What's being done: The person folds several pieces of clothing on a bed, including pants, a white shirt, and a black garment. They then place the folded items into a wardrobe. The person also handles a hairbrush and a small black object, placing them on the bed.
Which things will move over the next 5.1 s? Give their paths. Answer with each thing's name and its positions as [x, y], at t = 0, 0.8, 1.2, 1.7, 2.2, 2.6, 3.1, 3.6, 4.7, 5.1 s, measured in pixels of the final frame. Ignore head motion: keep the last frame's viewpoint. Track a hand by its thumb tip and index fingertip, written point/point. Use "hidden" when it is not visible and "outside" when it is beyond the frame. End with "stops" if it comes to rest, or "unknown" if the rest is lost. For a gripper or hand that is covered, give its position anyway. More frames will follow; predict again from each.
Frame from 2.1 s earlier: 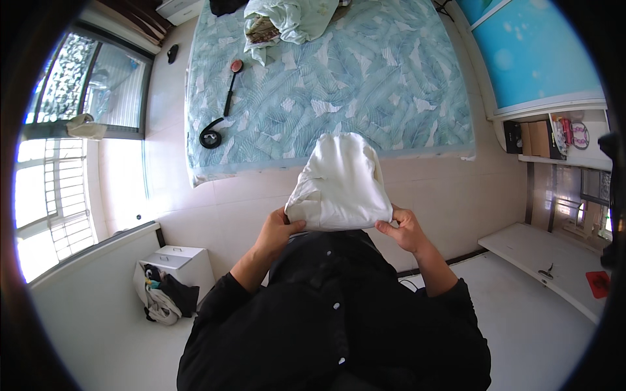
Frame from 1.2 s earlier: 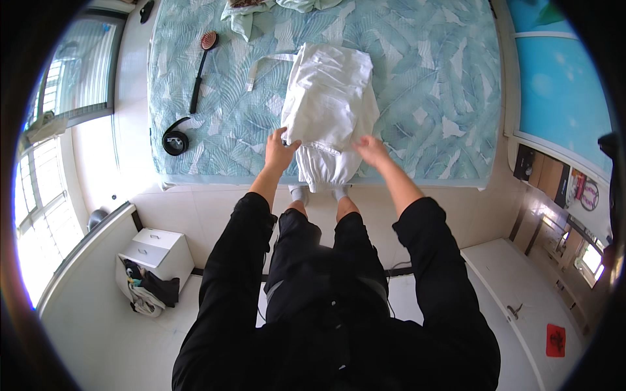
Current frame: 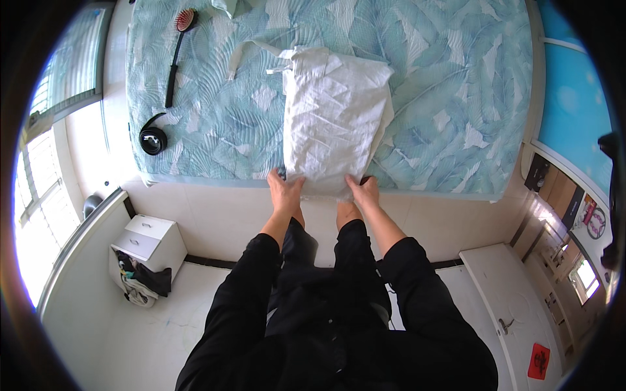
white pants: [333, 117] [334, 146] [328, 111] [327, 109] [337, 111] [361, 131] [362, 125] [353, 137] stops
left hand: [302, 178]/[276, 168] [291, 182]/[305, 185] [306, 159]/[295, 152] [319, 177]/[306, 152] [301, 209]/[291, 202] [270, 226]/[262, 223] [271, 271]/[266, 270] [224, 267]/[223, 263] [154, 260]/[158, 262] [119, 237]/[123, 238]
right hand: [346, 178]/[360, 176] [367, 191]/[352, 191] [329, 136]/[350, 100] [328, 140]/[333, 102] [359, 119]/[369, 115] [388, 139]/[400, 127] [330, 154]/[335, 125] [298, 193]/[308, 175] [106, 163]/[111, 149] [115, 144]/[125, 128]

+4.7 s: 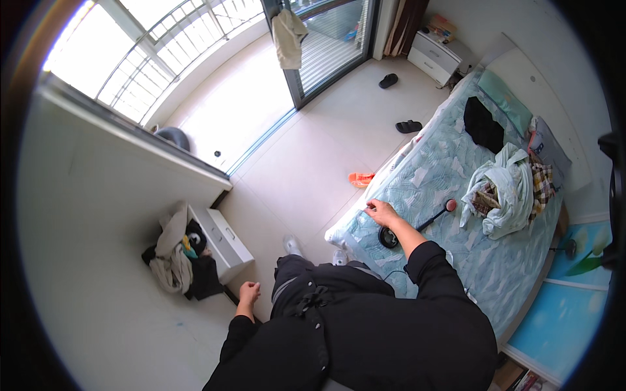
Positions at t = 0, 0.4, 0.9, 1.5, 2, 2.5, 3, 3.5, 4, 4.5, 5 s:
black shorts: [483, 125] [483, 125] [483, 125] [483, 125] [483, 125] [483, 125] [480, 128] [484, 83] [459, 37] [451, 38] [440, 45]
left hand: [259, 282]/[258, 285] [235, 226]/[232, 229] [277, 125]/[274, 127] [301, 99]/[296, 101] [356, 65]/[352, 65] [358, 61]/[354, 61] [358, 60]/[353, 59] [420, 59]/[420, 57] [451, 49]/[456, 47] [435, 24]/[440, 25] [447, 39]/[452, 42]
right hand: [364, 211]/[368, 205] [373, 208]/[381, 207] [383, 210]/[391, 215] [410, 139]/[415, 143] [433, 144]/[436, 152] [454, 139]/[459, 144] [460, 148]/[463, 151] [463, 91]/[465, 90] [458, 60]/[463, 56] [465, 80]/[469, 77] [445, 72]/[452, 74]

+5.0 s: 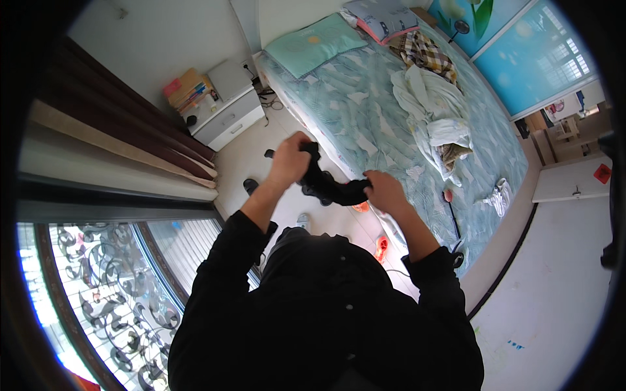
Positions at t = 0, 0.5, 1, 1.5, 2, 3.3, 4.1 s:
black shorts: [331, 186] [341, 199] [339, 174] [342, 169] [342, 193] [396, 229] [423, 277]
left hand: [304, 153]/[308, 143] [315, 184]/[323, 171] [278, 156]/[285, 151] [287, 141]/[282, 136] [305, 159]/[306, 150] [350, 211]/[345, 214] [421, 260]/[418, 261]
right hand: [367, 190]/[367, 175] [354, 190]/[357, 181] [397, 161]/[391, 152] [399, 170]/[392, 162] [368, 182]/[370, 190] [431, 208]/[423, 208] [382, 289]/[415, 274]

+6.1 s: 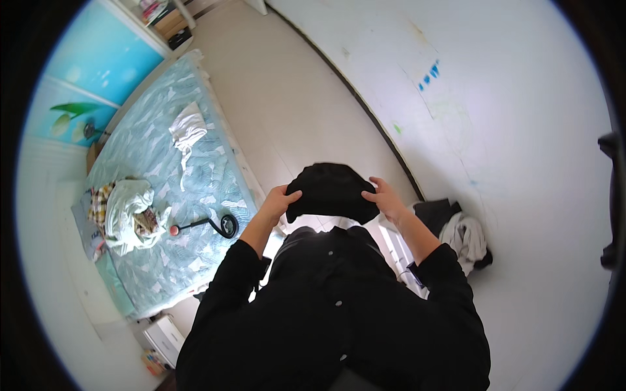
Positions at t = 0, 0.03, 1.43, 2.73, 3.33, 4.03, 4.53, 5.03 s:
black shorts: [331, 193] [330, 183] [194, 76] [182, 112] [183, 124] [195, 123] [186, 123] [186, 121]
left hand: [301, 193]/[302, 190] [300, 189]/[300, 186] [179, 99]/[179, 105] [190, 117]/[191, 122] [225, 120]/[231, 127] [252, 117]/[259, 120] [249, 114]/[255, 119] [299, 152]/[306, 154]
right hand: [362, 196]/[368, 179] [362, 189]/[371, 170] [198, 61]/[204, 61] [187, 106]/[188, 110] [195, 123]/[183, 131] [213, 112]/[207, 129] [203, 120]/[200, 123] [212, 120]/[210, 122]

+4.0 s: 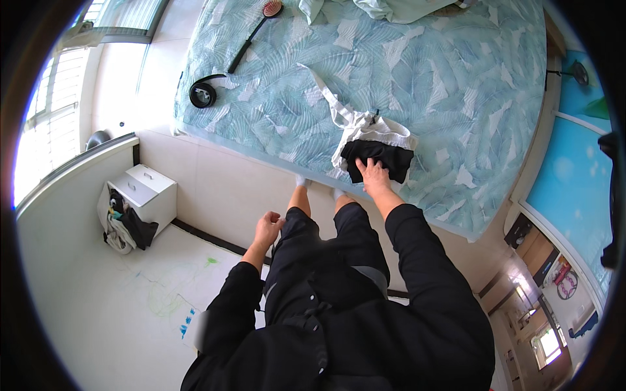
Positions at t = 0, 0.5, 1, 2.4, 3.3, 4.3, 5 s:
long-handled hairbrush: [252, 35] [252, 35] [252, 35] [252, 35] [252, 35] [262, 33] [232, 61]
left hand: [283, 219]/[278, 217] [271, 229]/[265, 226] [208, 219]/[208, 218] [113, 169]/[115, 171] [101, 87]/[102, 86] [105, 69]/[107, 66] [118, 58]/[121, 54]
right hand: [367, 185]/[359, 157] [361, 173]/[364, 166] [331, 188]/[339, 180] [194, 103]/[208, 99] [183, 96]/[194, 96] [247, 65]/[259, 68] [223, 78]/[234, 87]

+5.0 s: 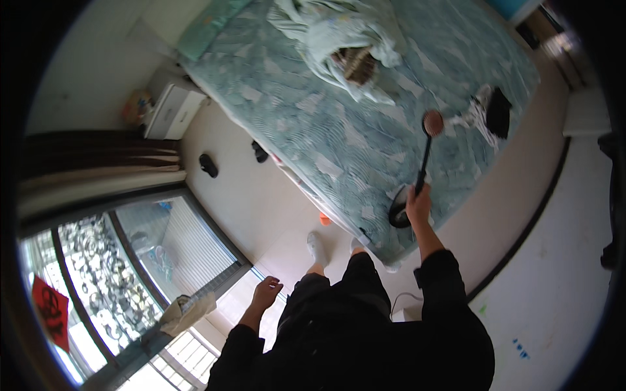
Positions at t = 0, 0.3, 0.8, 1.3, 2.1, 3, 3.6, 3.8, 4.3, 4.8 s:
long-handled hairbrush: [425, 159] [381, 190] [280, 221] [193, 255] [170, 215] [222, 278] [327, 359] [345, 367] [418, 363] [504, 308]
left hand: [282, 284]/[277, 281] [278, 275]/[273, 273] [257, 263]/[256, 264] [180, 247]/[188, 236] [164, 219]/[179, 223] [211, 232]/[227, 228] [321, 322]/[330, 312] [350, 332]/[352, 324] [428, 334]/[435, 325] [505, 268]/[504, 261]
right hand: [412, 185]/[421, 182] [386, 218]/[394, 213] [317, 239]/[326, 228] [237, 258]/[237, 246] [199, 206]/[201, 195] [250, 298]/[253, 295] [332, 357]/[340, 359] [342, 364]/[350, 366] [395, 362]/[400, 358] [480, 326]/[478, 320]

